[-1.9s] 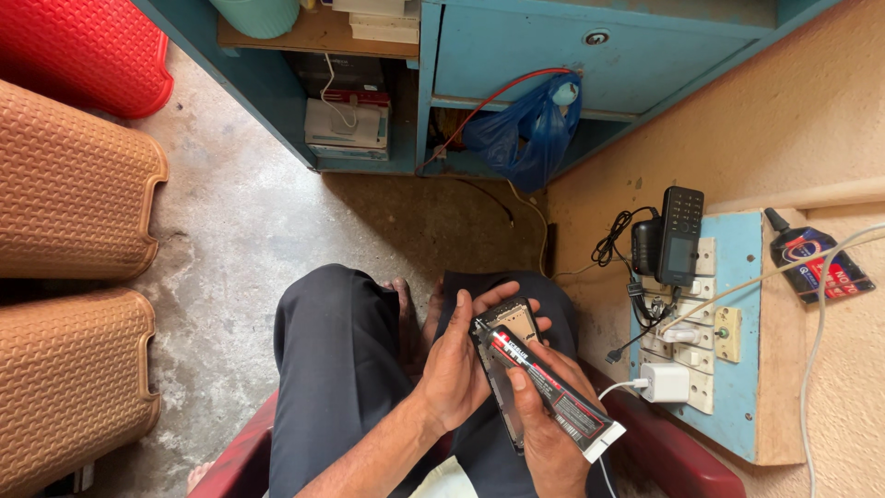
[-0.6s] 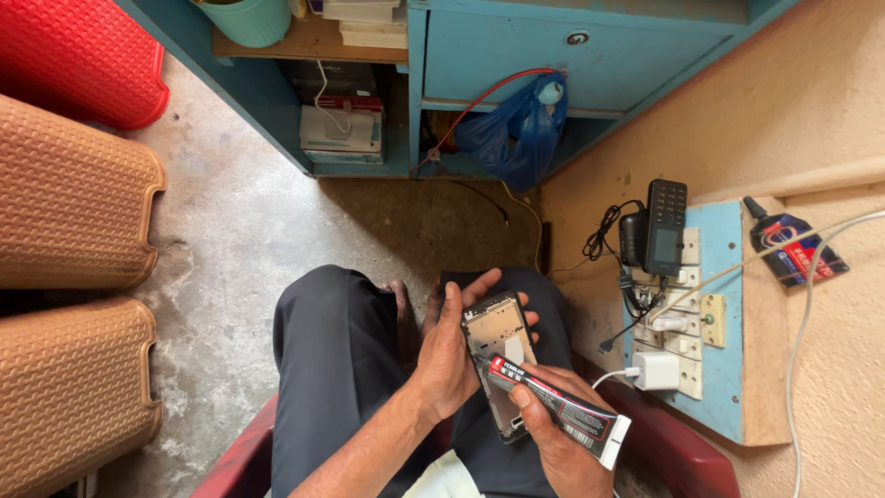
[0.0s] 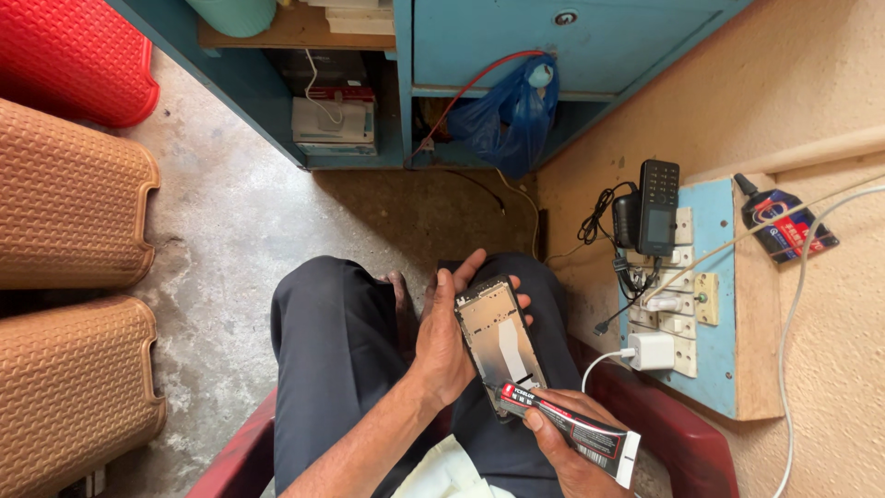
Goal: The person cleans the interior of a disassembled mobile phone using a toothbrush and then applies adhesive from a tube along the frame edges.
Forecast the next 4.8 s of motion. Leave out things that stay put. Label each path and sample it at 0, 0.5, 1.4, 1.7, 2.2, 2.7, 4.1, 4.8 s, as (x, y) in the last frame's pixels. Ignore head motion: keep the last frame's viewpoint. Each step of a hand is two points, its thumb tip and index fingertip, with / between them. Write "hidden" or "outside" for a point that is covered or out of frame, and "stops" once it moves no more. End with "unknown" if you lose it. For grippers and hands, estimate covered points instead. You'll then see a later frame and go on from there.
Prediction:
disassembled phone frame: (501, 347) (506, 346) (501, 377) (491, 380) (512, 398) (537, 381) stops
black and red adhesive tube: (570, 427) (578, 453) (636, 420) (651, 389) (641, 366) (590, 364) stops
left hand: (438, 272)/(483, 253) (440, 270)/(482, 251) (479, 344)/(471, 299) (461, 362)/(460, 322) (501, 399)/(500, 379) (527, 385)/(517, 360) stops
right hand: (530, 417)/(533, 395) (541, 443)/(546, 423) (636, 417)/(622, 396) (655, 389)/(639, 369) (635, 360)/(629, 343) (557, 356)/(566, 328) (548, 350)/(561, 327) (551, 351)/(563, 328)

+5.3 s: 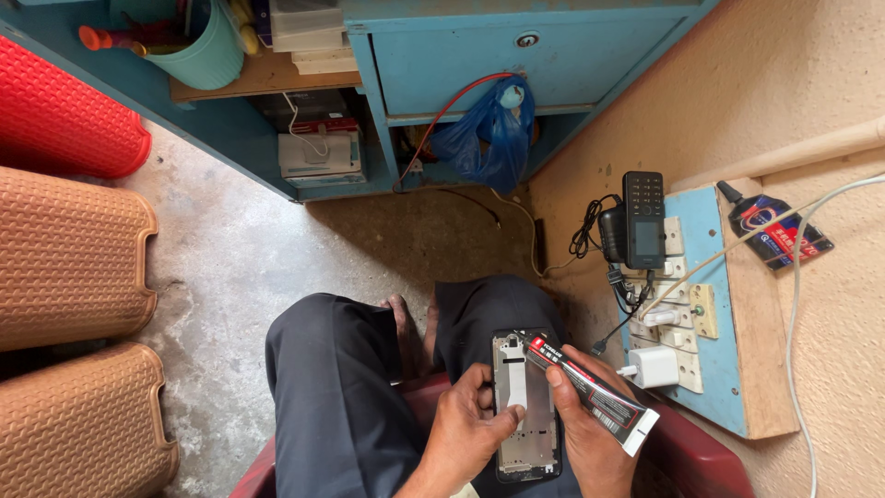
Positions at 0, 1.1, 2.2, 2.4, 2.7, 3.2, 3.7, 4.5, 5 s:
disassembled phone frame: (526, 407) (527, 405) (388, 430) (312, 444) stops
black and red adhesive tube: (589, 390) (629, 396) (450, 310) (392, 250) (241, 183) (305, 185) (355, 188) (377, 225) (381, 221)
small black tube cap with pin: hidden hidden outside outside outside outside (401, 25) (433, 170) (433, 173)
left hand: (518, 409)/(508, 384) (519, 409)/(510, 385) (481, 334)/(486, 255) (403, 247)/(387, 160) (287, 162)/(243, 102) (365, 176)/(316, 133) (401, 196)/(361, 137) (420, 236)/(387, 171) (416, 235)/(383, 173)
right hand: (552, 375)/(565, 353) (596, 378)/(606, 359) (498, 309)/(469, 314) (449, 327)/(411, 346) outside outside (431, 61)/(412, 32) (458, 173)/(439, 171) (464, 172)/(441, 174)

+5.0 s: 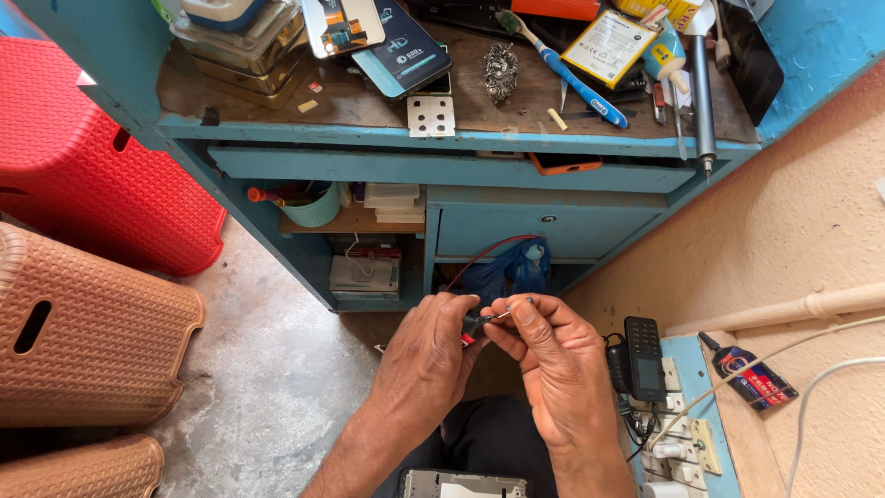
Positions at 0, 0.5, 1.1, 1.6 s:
black and red adhesive tube: (463, 332) (465, 335) (462, 329) (546, 243)
small black tube cap with pin: (513, 310) (512, 312) (482, 314) hidden
left hand: (484, 343)/(472, 301) (480, 345)/(475, 301) (473, 332)/(458, 262) (511, 294)/(416, 177)
right hand: (527, 307)/(509, 304) (525, 307)/(507, 307) (476, 332)/(477, 301) (535, 292)/(526, 297)

